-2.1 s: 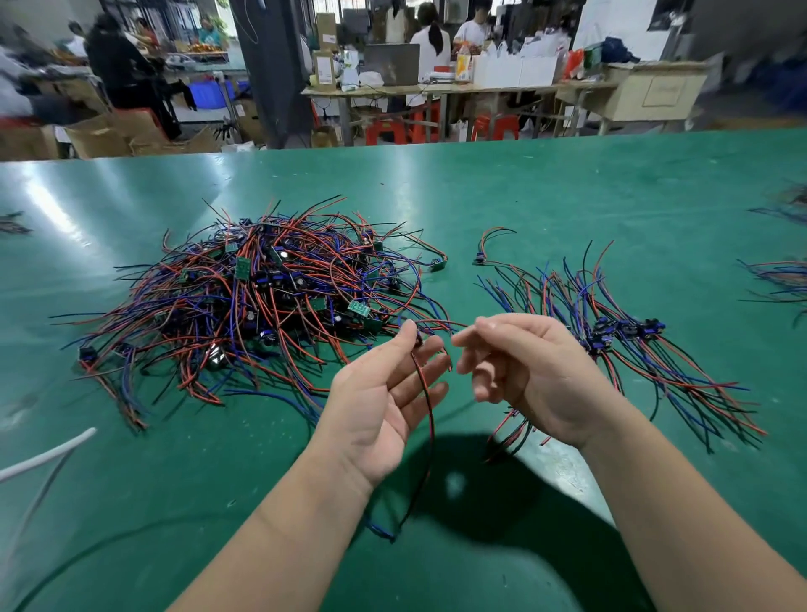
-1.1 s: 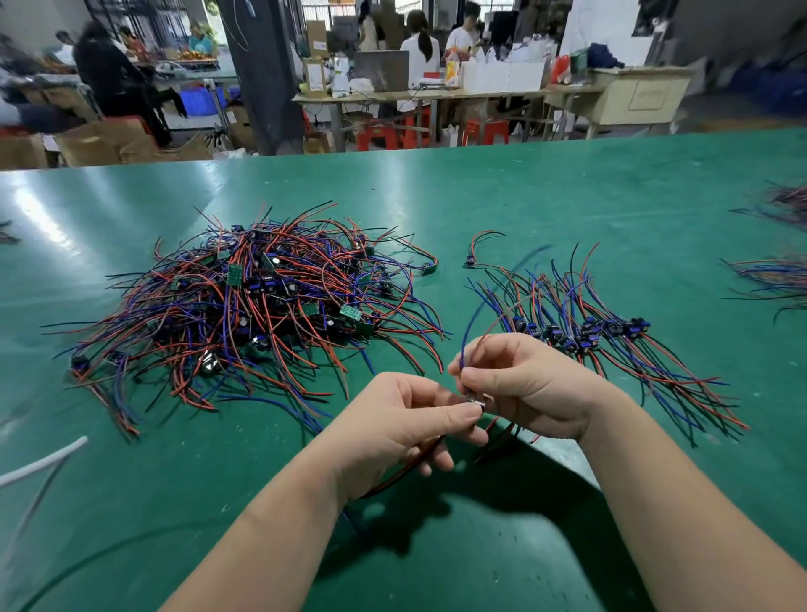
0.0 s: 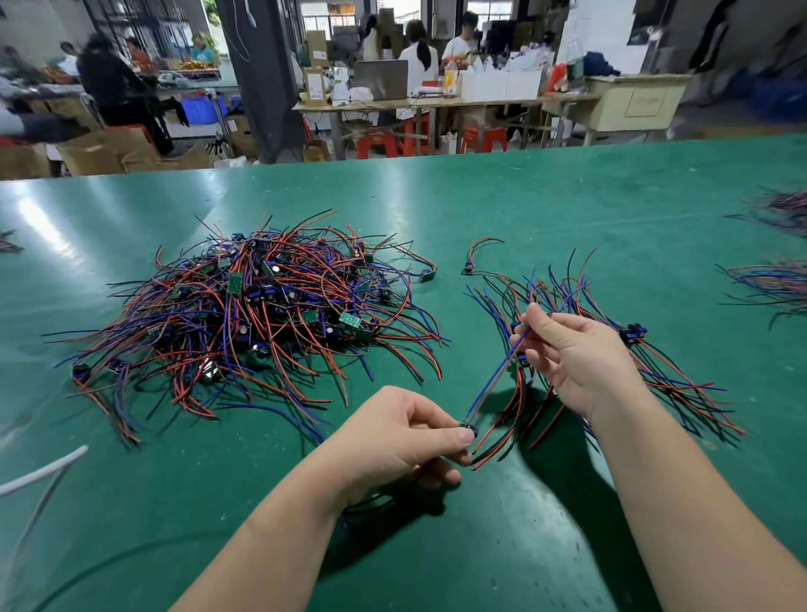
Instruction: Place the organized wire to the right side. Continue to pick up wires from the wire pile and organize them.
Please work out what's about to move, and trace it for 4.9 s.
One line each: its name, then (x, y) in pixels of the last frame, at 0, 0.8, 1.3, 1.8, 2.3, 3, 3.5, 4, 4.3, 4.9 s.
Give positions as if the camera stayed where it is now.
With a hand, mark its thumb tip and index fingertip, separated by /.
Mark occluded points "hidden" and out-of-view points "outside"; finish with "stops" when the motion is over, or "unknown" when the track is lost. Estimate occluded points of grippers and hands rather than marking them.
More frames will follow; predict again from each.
small circuit board with red, blue and black wires: (468, 429) (420, 362) (385, 323) (446, 332) (442, 375) (454, 418) (404, 359) (471, 342) (522, 356) hidden
left hand: (471, 435)/(466, 446) (428, 365)/(423, 373) (378, 329)/(391, 327) (415, 353)/(428, 325) (455, 385)/(442, 369) (466, 428)/(452, 420) (409, 354)/(405, 355) (421, 374)/(435, 373) (422, 387)/(430, 366) (370, 380)/(347, 337)
right hand: (523, 307)/(524, 321) (502, 326)/(479, 332) (422, 366)/(409, 331) (484, 312)/(463, 315) (436, 352)/(440, 341) (518, 309)/(515, 315) (512, 303)/(510, 288) (465, 350)/(456, 324) (510, 346)/(510, 349) (481, 350)/(479, 335)

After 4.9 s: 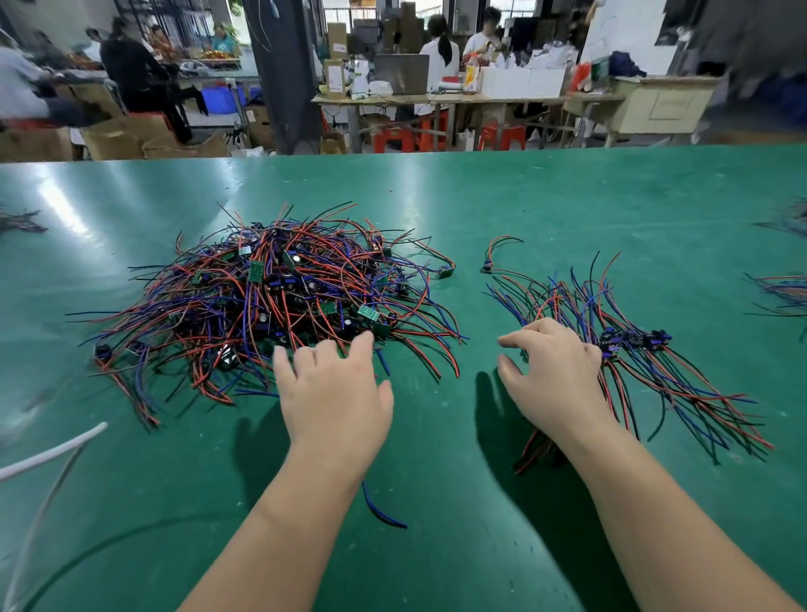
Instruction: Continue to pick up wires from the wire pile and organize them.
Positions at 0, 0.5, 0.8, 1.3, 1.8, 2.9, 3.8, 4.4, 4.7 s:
small circuit board with red, blue and black wires: hidden hidden (334, 316) (465, 362) (414, 373) (464, 355) (501, 413) (477, 424) (514, 407)
left hand: (388, 375)/(366, 330) (365, 334)/(340, 328) (333, 300)/(334, 301) (477, 376)/(480, 371) (404, 358)/(401, 355) (482, 365)/(476, 363) (516, 428)/(502, 431) (486, 439)/(474, 438) (525, 433)/(520, 423)
right hand: (502, 349)/(499, 335) (497, 353)/(489, 341) (496, 350)/(488, 340) (446, 376)/(446, 310) (446, 390)/(421, 378) (466, 344)/(445, 335) (527, 310)/(527, 324) (556, 308)/(550, 330) (592, 286)/(524, 303)

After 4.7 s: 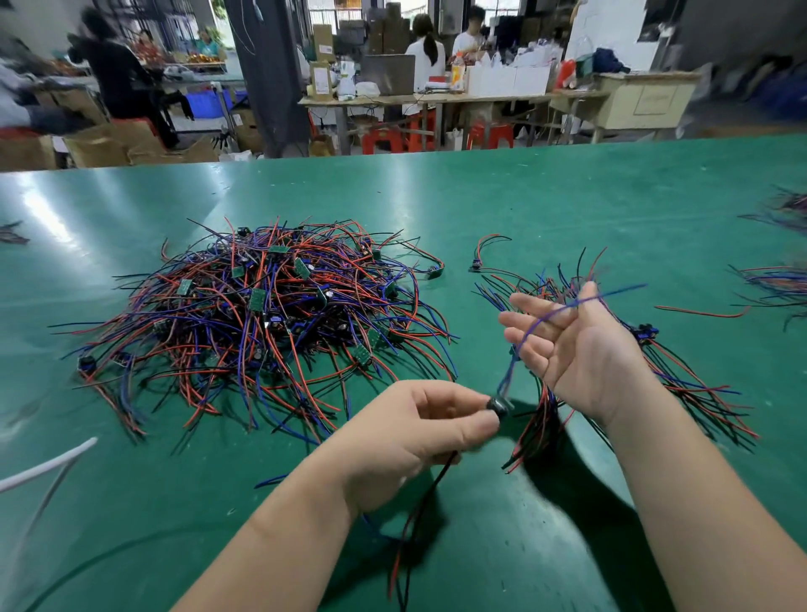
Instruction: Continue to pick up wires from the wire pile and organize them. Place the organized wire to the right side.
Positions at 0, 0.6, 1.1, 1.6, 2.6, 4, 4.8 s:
small circuit board with red, blue and black wires: (499, 406) (434, 345) (458, 382) (496, 442) (498, 320) hidden hidden
small circuit board with red, blue and black wires: hidden hidden hidden hidden hidden (448, 296) (519, 317)
left hand: (511, 432)/(506, 422) (467, 368)/(432, 359) (480, 388)/(475, 393) (517, 458)/(509, 462) (427, 350)/(450, 366) (482, 388)/(489, 357) (467, 341)/(499, 364)
right hand: (577, 282)/(510, 301) (464, 346)/(450, 337) (448, 355)/(458, 359) (531, 310)/(536, 311) (490, 334)/(498, 328) (469, 312)/(426, 335) (538, 302)/(498, 310)

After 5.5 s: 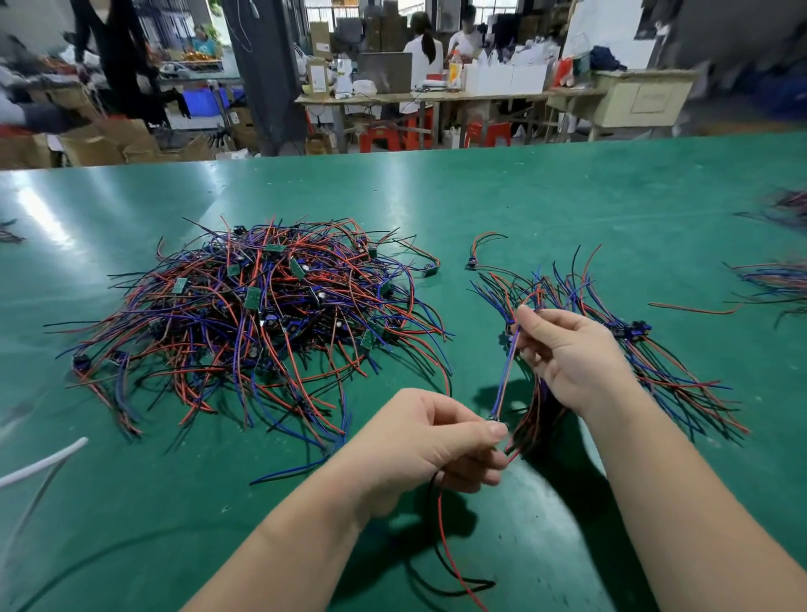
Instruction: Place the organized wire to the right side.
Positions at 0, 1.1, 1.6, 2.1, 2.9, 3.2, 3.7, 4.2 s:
small circuit board with red, blue and black wires: (494, 425) (436, 336) (461, 341) (453, 370) (469, 438) (466, 435) (430, 357) (442, 349)
left hand: (508, 429)/(502, 450) (452, 349)/(428, 352) (443, 339)/(455, 354) (466, 376)/(461, 388) (482, 449)/(460, 457) (476, 447)/(447, 460) (445, 364)/(436, 379) (449, 394)/(454, 367)
right hand: (513, 311)/(530, 320) (470, 376)/(467, 360) (474, 332)/(475, 331) (459, 353)/(449, 344) (528, 305)/(540, 315) (531, 307)/(539, 315) (542, 282)/(542, 281) (429, 366)/(431, 347)

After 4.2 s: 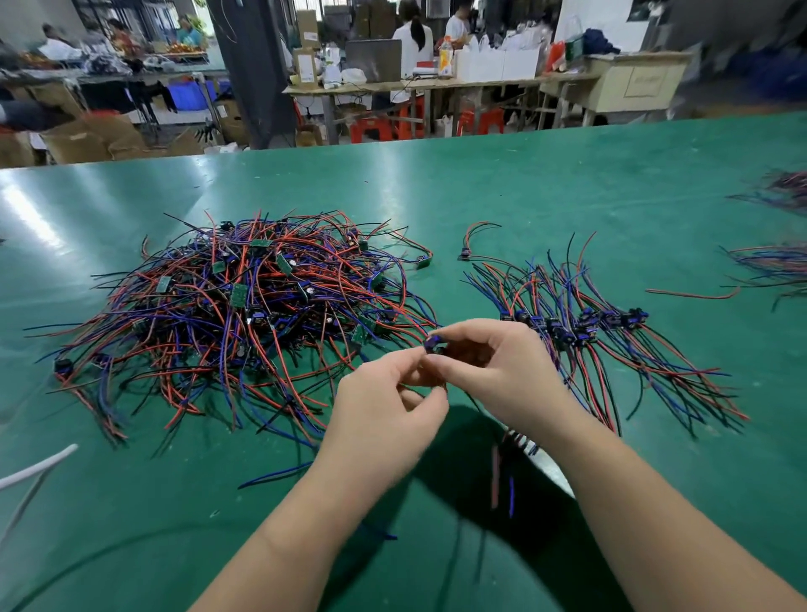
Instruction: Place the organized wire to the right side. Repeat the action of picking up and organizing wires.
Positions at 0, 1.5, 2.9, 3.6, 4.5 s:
small circuit board with red, blue and black wires: hidden hidden (437, 355) (447, 387) (442, 414)
left hand: (442, 391)/(447, 362) (369, 375)/(356, 356) (432, 351)/(444, 367) (459, 369)/(468, 396) (456, 418)/(445, 422)
right hand: (422, 362)/(424, 343) (424, 375)/(415, 375) (447, 331)/(422, 320) (451, 357)/(442, 355) (516, 303)/(523, 303)

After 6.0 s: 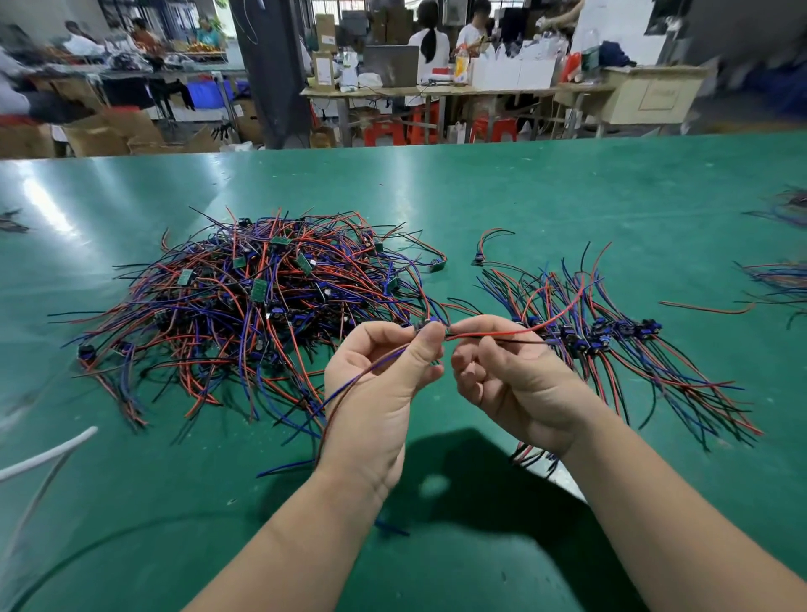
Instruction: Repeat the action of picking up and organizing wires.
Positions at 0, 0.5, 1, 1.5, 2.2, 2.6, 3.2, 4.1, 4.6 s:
small circuit board with red, blue and black wires: (435, 328) (504, 345) (468, 363) (486, 402) (458, 421) (452, 363) (545, 319) hidden hidden
small circuit board with red, blue and black wires: hidden hidden hidden hidden hidden hidden hidden (347, 383) (397, 280)
left hand: (440, 337)/(411, 340) (457, 368)/(480, 336) (473, 353)/(471, 355) (499, 410)/(490, 411) (479, 430)/(458, 424) (467, 363)/(461, 363) (437, 348)/(455, 345) (356, 369)/(353, 366) (404, 312)/(403, 316)
right hand: (493, 353)/(456, 333) (504, 308)/(489, 279) (472, 331)/(471, 301) (509, 309)/(518, 302) (551, 307)/(559, 293) (492, 306)/(513, 317) (540, 323)/(536, 311) (515, 347)/(516, 353) (462, 323)/(439, 337)

